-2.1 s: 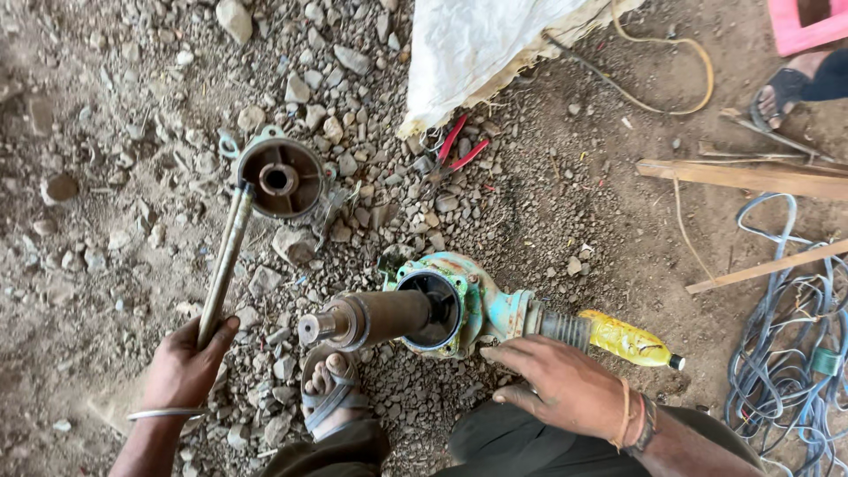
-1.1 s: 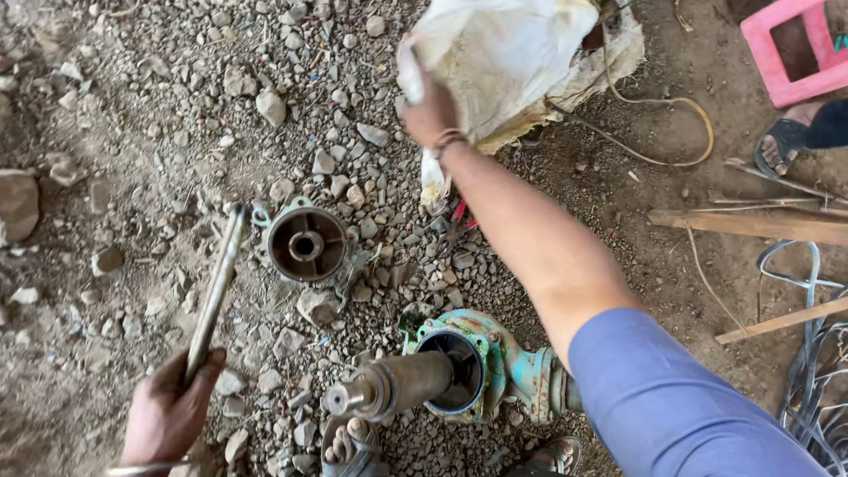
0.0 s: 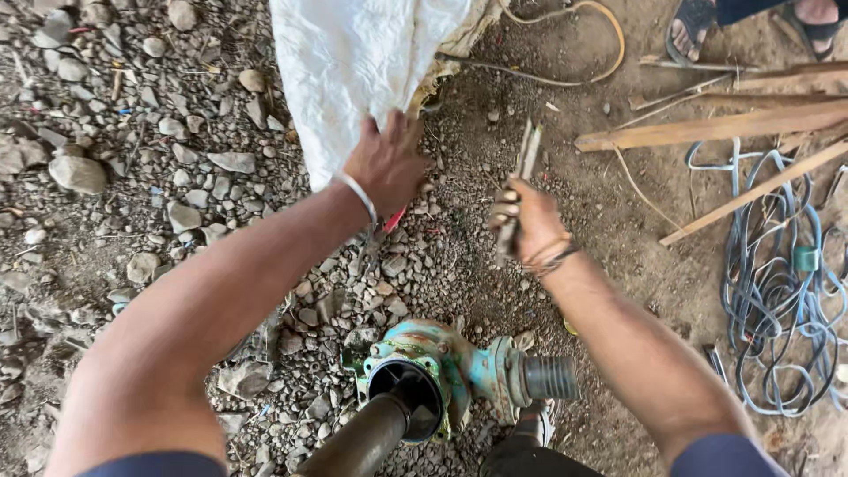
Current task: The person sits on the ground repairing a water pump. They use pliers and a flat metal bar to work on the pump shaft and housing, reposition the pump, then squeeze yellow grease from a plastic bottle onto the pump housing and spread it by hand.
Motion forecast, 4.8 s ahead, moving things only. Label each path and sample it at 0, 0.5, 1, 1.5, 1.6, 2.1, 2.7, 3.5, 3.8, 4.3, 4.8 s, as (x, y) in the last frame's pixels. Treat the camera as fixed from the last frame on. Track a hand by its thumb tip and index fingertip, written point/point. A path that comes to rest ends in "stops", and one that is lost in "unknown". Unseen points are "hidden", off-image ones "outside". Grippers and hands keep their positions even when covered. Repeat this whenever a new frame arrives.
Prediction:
bundle of long metal rods: (521, 188) (539, 186) (229, 73) (136, 64) (151, 82) (174, 108) hidden hidden hidden hidden hidden
white woven sack: (371, 64) (324, 74) (304, 203) stops
turquoise water pump with steel shaft: (417, 387) (417, 387) (417, 387) (417, 387) (417, 387) (417, 387) (417, 387) (414, 385) (406, 376) (389, 393) (391, 396)
left hand: (419, 181)/(414, 171) (228, 61)/(189, 19) (196, 168)/(129, 118) (216, 266)/(205, 237) (211, 268)/(202, 236) (199, 290)/(183, 258) (206, 350)/(189, 321) (354, 438)/(342, 398) (323, 435)/(304, 422) (284, 463)/(266, 447) (288, 473)/(271, 451)
right hand: (510, 171)/(504, 182) (530, 187)/(513, 181) (153, 101)/(145, 80) (124, 126)/(79, 23) (210, 157)/(127, 82) (241, 217)/(161, 144) (516, 336)/(506, 301) (534, 345)/(546, 306) (518, 363)/(530, 358) (511, 425)/(521, 397) (511, 437)/(515, 391)

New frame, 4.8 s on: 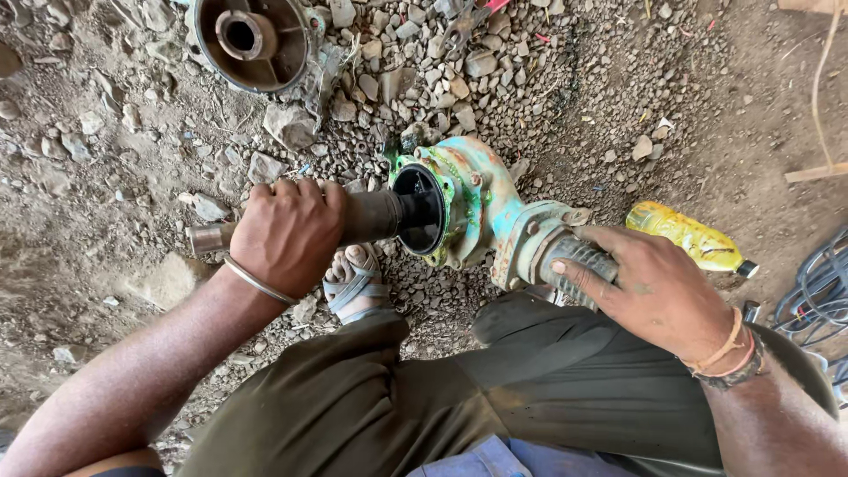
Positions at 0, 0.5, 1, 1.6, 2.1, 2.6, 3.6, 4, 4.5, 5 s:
turquoise water pump with steel shaft: (435, 207) (436, 206) (437, 209) (436, 206) (434, 205) (434, 212) (433, 215) (434, 228) (552, 353) (590, 384)
left hand: (319, 229)/(307, 203) (331, 232)/(321, 197) (325, 232)/(314, 204) (327, 222)/(314, 199) (311, 238)/(307, 168) (291, 226)/(295, 197) (300, 231)/(291, 192) (310, 284)/(300, 225) (522, 313)/(520, 295) (647, 341)/(645, 328)
right hand: (559, 273)/(580, 236) (550, 242)/(577, 226) (547, 248)/(580, 231) (550, 264)/(570, 204) (542, 273)/(567, 195) (531, 300)/(557, 204) (511, 307)/(550, 219) (506, 348)/(541, 257) (568, 459)/(586, 404) (560, 450)/(550, 443)

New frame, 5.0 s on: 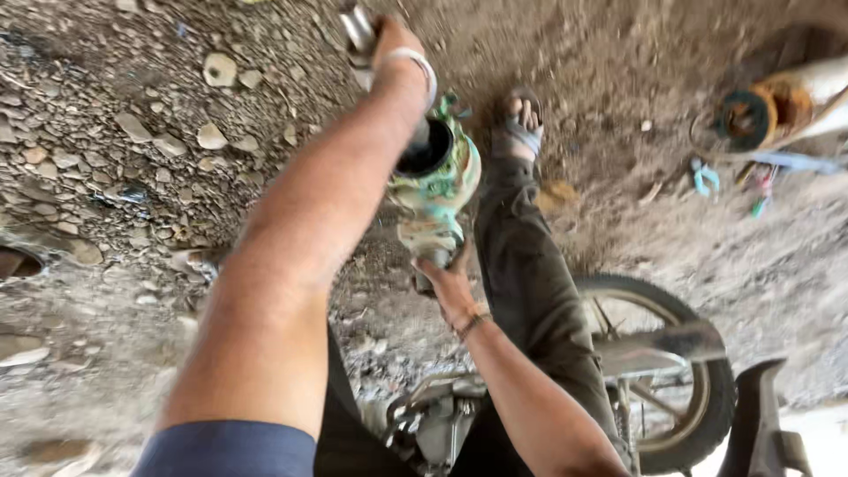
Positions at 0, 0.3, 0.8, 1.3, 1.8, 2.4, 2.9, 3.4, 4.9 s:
turquoise water pump with steel shaft: (429, 162) (425, 156) (423, 163) (443, 150) (456, 136) (432, 147) stops
yellow plastic bottle with black cap: outside outside outside hidden hidden hidden (297, 67) (409, 265) (417, 263)
left hand: (395, 76)/(394, 55) (382, 100)/(409, 57) (428, 287)/(408, 262) (458, 288)/(445, 250) (465, 293)/(454, 254) (459, 306)/(457, 256) (434, 302)/(421, 271) (360, 308)/(353, 307) (359, 275)/(351, 278)
right hand: (416, 258)/(467, 231) (413, 254)/(466, 228) (415, 255)/(462, 234) (453, 241)/(490, 205) (476, 222)/(510, 184) (314, 83)/outside (255, 56)/outside (401, 258)/(423, 234) (410, 250)/(429, 233)

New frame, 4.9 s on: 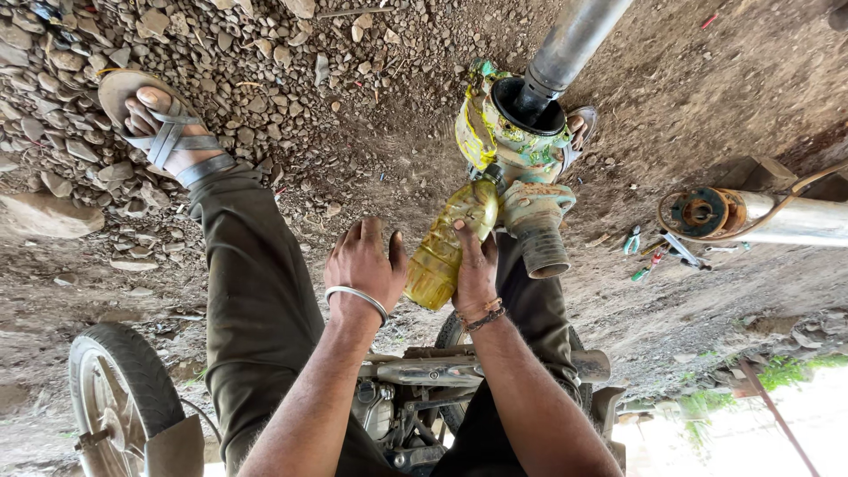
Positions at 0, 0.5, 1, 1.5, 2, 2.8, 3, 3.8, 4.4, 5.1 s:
turquoise water pump with steel shaft: (519, 126) (519, 126) (519, 126) (519, 126) (519, 126) (519, 126) (519, 126) (522, 126) (450, 134) (440, 150)
yellow plastic bottle with black cap: (453, 241) (453, 237) (523, 269) (653, 231) (596, 219) (590, 217) (585, 217) (554, 215) (534, 226) (528, 214)
left hand: (397, 234)/(379, 234) (398, 233)/(380, 229) (394, 228)/(373, 221) (428, 244)/(409, 227) (441, 243)/(421, 229) (456, 251)/(433, 241) (488, 261)/(460, 245) (515, 246)/(482, 182) (421, 259)/(388, 204) (398, 256)/(369, 199)
right hand: (463, 227)/(465, 213) (464, 220)/(464, 210) (526, 286)/(547, 243) (627, 245)/(675, 213) (585, 235)/(613, 196) (573, 235)/(610, 198) (569, 235)/(607, 199) (538, 236)/(571, 191) (516, 250)/(547, 207) (513, 239)/(549, 206)

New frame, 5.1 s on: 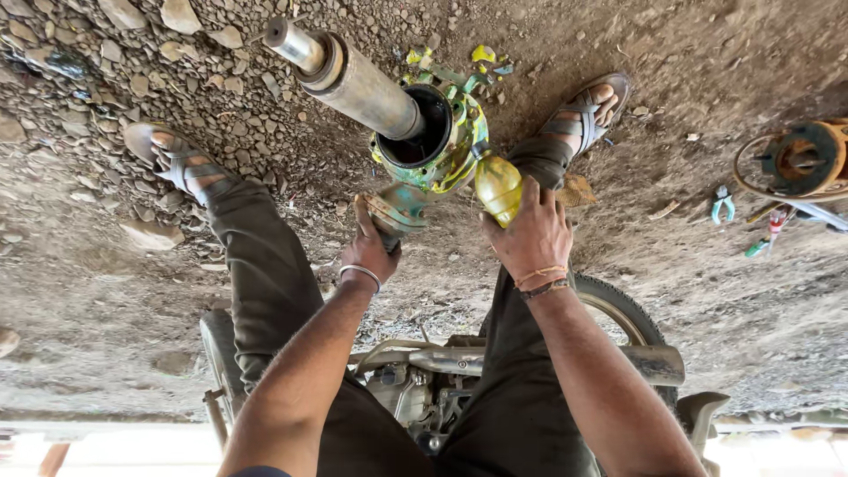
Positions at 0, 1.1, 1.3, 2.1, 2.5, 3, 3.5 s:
turquoise water pump with steel shaft: (424, 135) (420, 136) (418, 134) (396, 126) (391, 126) (385, 127) (373, 134)
yellow plastic bottle with black cap: (502, 192) (485, 187) (479, 193) (458, 216) (458, 215) (572, 81) outside
left hand: (397, 248)/(352, 196) (380, 247)/(342, 190) (374, 241)/(336, 183) (339, 228)/(313, 176) (339, 224)/(313, 176) (338, 209)/(308, 167) (355, 242)/(327, 226)
right hand: (487, 222)/(527, 180) (466, 213)/(510, 180) (462, 218)/(507, 182) (447, 236)/(477, 195) (450, 235)/(478, 195) (539, 99)/(619, 59) outside

